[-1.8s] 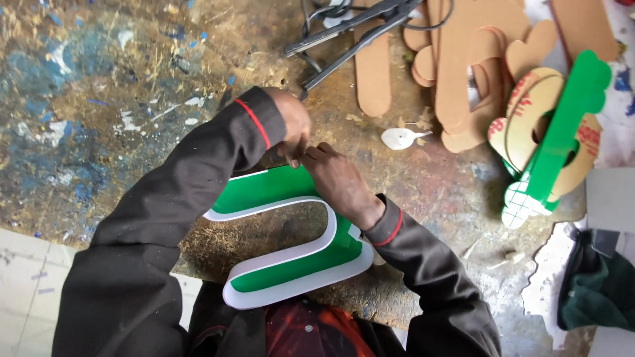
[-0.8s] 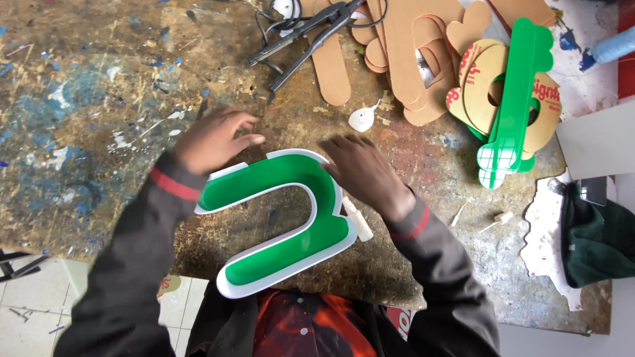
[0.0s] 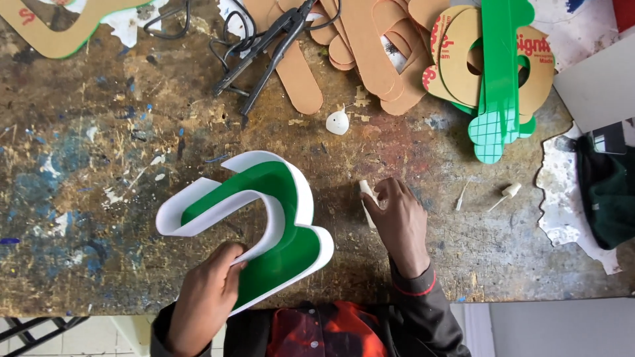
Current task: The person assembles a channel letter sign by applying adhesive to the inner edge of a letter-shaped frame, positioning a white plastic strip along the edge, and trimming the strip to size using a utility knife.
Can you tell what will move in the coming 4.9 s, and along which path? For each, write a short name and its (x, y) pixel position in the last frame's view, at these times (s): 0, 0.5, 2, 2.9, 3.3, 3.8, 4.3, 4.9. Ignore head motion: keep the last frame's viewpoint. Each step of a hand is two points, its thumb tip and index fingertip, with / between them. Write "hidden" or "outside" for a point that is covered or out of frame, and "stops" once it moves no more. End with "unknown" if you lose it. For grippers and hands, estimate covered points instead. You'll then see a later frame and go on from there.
green and white channel letter: (258, 226) (249, 254) (212, 191) (251, 200) (279, 168) (285, 208) (285, 178) (287, 173)
small white marker-like tube: (368, 201) (360, 215) stops
left hand: (240, 268)/(240, 265) (208, 285)/(233, 256) (153, 221)/(197, 198) (176, 208)/(209, 171) (297, 254)/(283, 172) (353, 292)/(349, 210) (324, 255)/(279, 204) (343, 309)/(340, 304)
right hand: (363, 197)/(379, 193) (332, 216)/(339, 214) (324, 222)/(327, 203) (313, 229)/(320, 195) (359, 189)/(357, 162) (347, 192)/(350, 172) (377, 191)/(363, 176) (351, 197)/(366, 180)

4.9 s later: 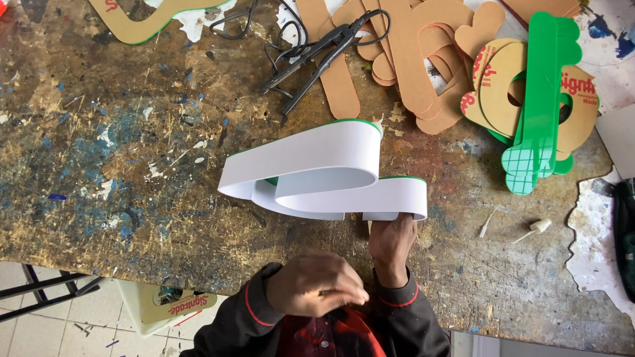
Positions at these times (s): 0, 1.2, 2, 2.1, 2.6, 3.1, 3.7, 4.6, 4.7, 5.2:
green and white channel letter: (319, 174) (318, 169) (248, 105) (250, 105) (249, 110) (252, 134) (246, 192) (303, 187) (308, 187) (305, 178)
left hand: (364, 304)/(362, 299) (249, 179)/(266, 152) (185, 157)/(216, 141) (188, 156)/(218, 141) (187, 160)/(216, 142) (188, 173)/(207, 153) (183, 187)/(198, 183) (264, 146)/(271, 140) (268, 144)/(281, 135) (276, 106)/(280, 101)
right hand: (378, 206)/(396, 190) (419, 181)/(403, 163) (358, 187)/(344, 185) (359, 187)/(347, 186) (362, 187)/(352, 188) (351, 199)/(334, 191) (336, 219)/(327, 201) (371, 208)/(371, 207) (375, 205)/(375, 206) (417, 41)/(414, 50)

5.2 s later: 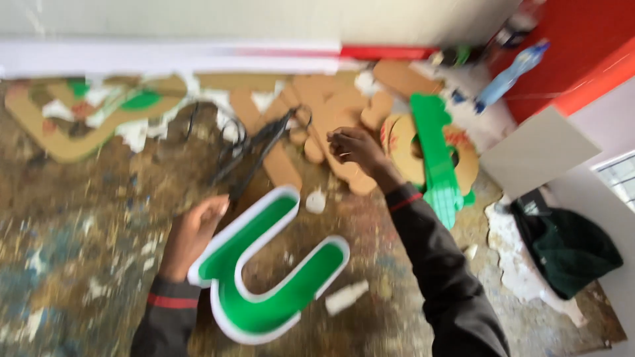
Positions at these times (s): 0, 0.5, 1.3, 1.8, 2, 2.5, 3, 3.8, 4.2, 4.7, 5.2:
long white plastic strip: hidden hidden (139, 62) (126, 75) (136, 70) (137, 70) (117, 112) (124, 157) (151, 156) (182, 254) (151, 311)
small white marker-like tube: (346, 297) (346, 297) (346, 297) (346, 297) (346, 297) (346, 297) (346, 297) (346, 297) (346, 297) (346, 297) (364, 290)
left hand: (224, 205)/(227, 200) (212, 203)/(223, 199) (201, 189)/(213, 184) (220, 205)/(223, 192) (230, 209)/(231, 188) (185, 212)/(183, 187) (225, 207)/(223, 179) (197, 181)/(211, 148) (194, 183)/(211, 149) (228, 290)/(257, 259) outside/(228, 315)
right hand: (330, 135)/(330, 141) (310, 81)/(316, 94) (302, 62)/(309, 57) (320, 70)/(328, 66) (307, 82)/(318, 60) (300, 89)/(309, 71) (273, 154)/(280, 117) (278, 235)/(285, 189) (322, 248)/(319, 203) (341, 307)/(349, 280) (376, 296)/(368, 292)

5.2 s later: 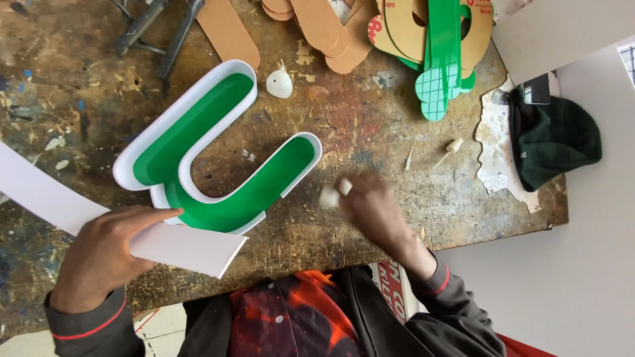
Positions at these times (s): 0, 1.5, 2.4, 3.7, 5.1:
long white plastic strip: (74, 211) (18, 196) (30, 194) (86, 198) (80, 254)
red utility knife: hidden hidden hidden (352, 161) (346, 135)
small white marker-like tube: (335, 192) outside stops
left hand: (142, 255)/(179, 210) (232, 210)/(233, 193) unknown
right hand: (347, 189)/(339, 185) (298, 224)/(283, 210) (314, 214)/(312, 188) (342, 165)/(338, 173) (293, 171)/(288, 165)

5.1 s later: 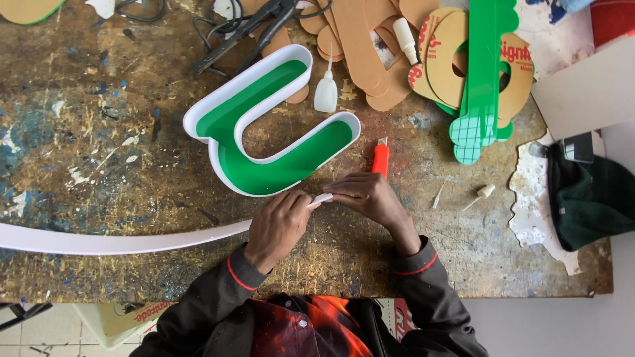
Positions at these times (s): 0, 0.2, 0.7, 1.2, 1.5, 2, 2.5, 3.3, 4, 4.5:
long white plastic strip: (139, 243) (138, 255) (158, 221) (153, 179) (197, 181) (185, 89) (196, 132) (146, 127) (145, 170) (165, 175)
left hand: (308, 205)/(308, 204) (306, 208)/(304, 210) (324, 212)/(322, 207) (323, 233)/(326, 202) (185, 189)/(204, 167) (90, 171)/(98, 174) (183, 93)/(230, 121) unknown
right hand: (327, 198)/(324, 193) (332, 204)/(326, 197) (344, 210)/(335, 210) (344, 215)/(335, 212) (421, 177)/(412, 177) (461, 120)/(420, 123) (195, 289)/(175, 240) (245, 227)/(235, 219) (292, 255)/(283, 239) (314, 225)/(313, 220)

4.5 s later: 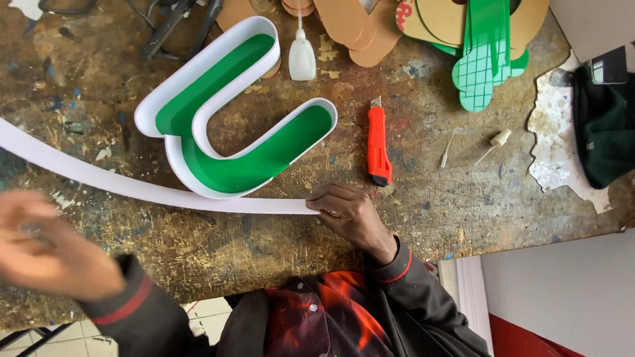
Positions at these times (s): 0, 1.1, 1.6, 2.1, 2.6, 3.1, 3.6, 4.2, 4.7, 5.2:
long white plastic strip: (134, 188) (125, 202) (126, 206) (128, 209) (127, 215) (122, 209) (141, 204) (133, 206) (138, 208) (141, 207)
right hand: (310, 211)/(307, 206) (309, 201)/(305, 203) (309, 197)/(302, 194) (317, 186)/(317, 188) (297, 185)/(296, 174) (302, 152)/(293, 151) (299, 158)/(297, 154) (290, 162)/(296, 156) (296, 155)/(295, 155) (292, 161)/(294, 155)

